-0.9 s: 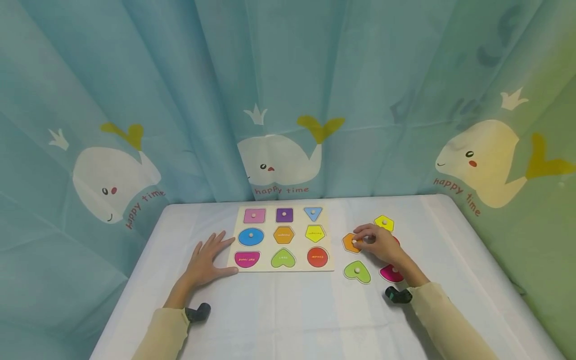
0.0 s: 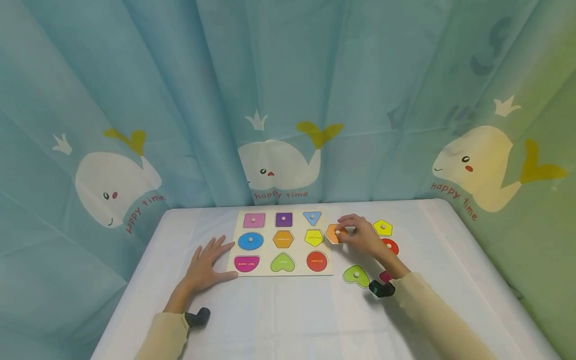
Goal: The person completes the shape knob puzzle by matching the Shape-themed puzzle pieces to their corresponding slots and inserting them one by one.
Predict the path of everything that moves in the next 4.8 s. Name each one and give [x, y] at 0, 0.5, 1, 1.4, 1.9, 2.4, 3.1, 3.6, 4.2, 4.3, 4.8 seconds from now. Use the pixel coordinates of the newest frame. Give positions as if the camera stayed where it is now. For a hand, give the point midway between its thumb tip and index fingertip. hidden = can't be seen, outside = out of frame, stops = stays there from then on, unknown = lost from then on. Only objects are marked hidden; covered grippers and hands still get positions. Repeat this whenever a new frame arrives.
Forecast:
orange hexagon puzzle piece: [336, 234] [307, 232] [288, 236] [283, 239] stops
right hand: [336, 235] [307, 233] [290, 236] [284, 238] [283, 239] [283, 240] [283, 240] [304, 230] [346, 217] [353, 215] [376, 216]

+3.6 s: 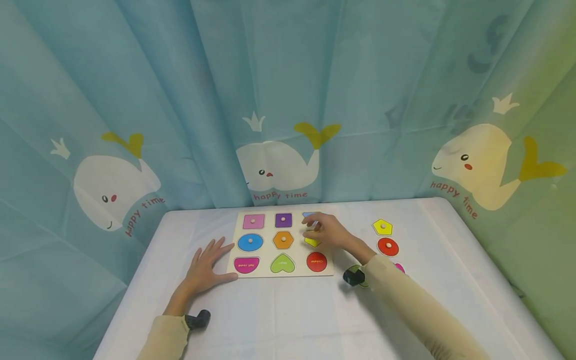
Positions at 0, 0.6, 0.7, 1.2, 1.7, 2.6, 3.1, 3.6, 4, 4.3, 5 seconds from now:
yellow pentagon puzzle piece: [383, 227] [383, 227] [383, 227] [383, 227] [381, 226] [381, 226] [381, 227] [379, 226] [372, 220] [364, 215] [340, 216]
right hand: [303, 231] [346, 217] [352, 215] [375, 216] [382, 225] [385, 227] [385, 227] [384, 224] [376, 218] [366, 214] [341, 216]

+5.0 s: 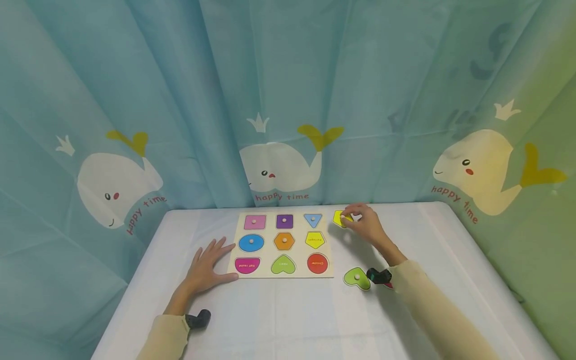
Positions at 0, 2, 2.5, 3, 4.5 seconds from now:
yellow pentagon puzzle piece: [342, 218] [315, 239] stops
right hand: [342, 218] [314, 239] [314, 240] [316, 239] [392, 272]

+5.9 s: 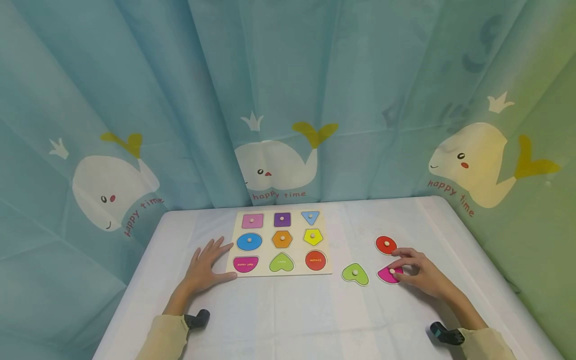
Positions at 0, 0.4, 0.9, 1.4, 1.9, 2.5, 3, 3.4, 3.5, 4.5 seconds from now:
magenta semicircle puzzle piece: [391, 274] [390, 273] [380, 256] [360, 240] [337, 233] [307, 234] [281, 240] [262, 246] [260, 247] [246, 262]
right hand: [391, 274] [392, 272] [382, 255] [362, 240] [338, 233] [306, 234] [281, 240] [261, 246] [258, 247] [244, 260]

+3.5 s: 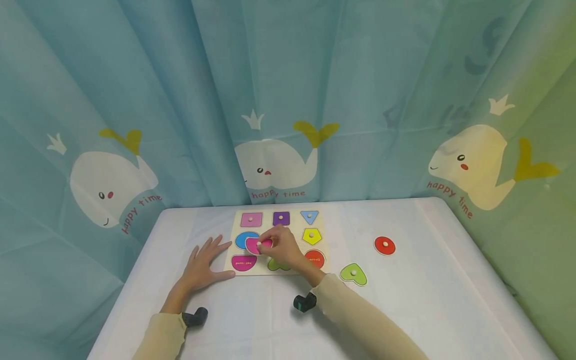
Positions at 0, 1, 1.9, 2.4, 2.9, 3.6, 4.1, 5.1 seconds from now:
magenta semicircle puzzle piece: [258, 246] [244, 261] stops
right hand: [257, 246] [243, 259] [242, 260] [244, 262] [269, 256] [320, 255] [346, 265] [353, 275]

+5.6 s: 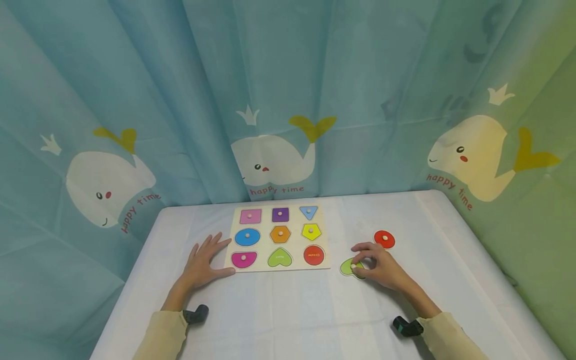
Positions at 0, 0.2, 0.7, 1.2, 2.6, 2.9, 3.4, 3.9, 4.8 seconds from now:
green heart puzzle piece: [353, 267] [353, 267] [351, 266] [341, 248] [288, 248] [282, 255] stops
right hand: [353, 269] [353, 269] [351, 268] [341, 251] [288, 249] [281, 255] stops

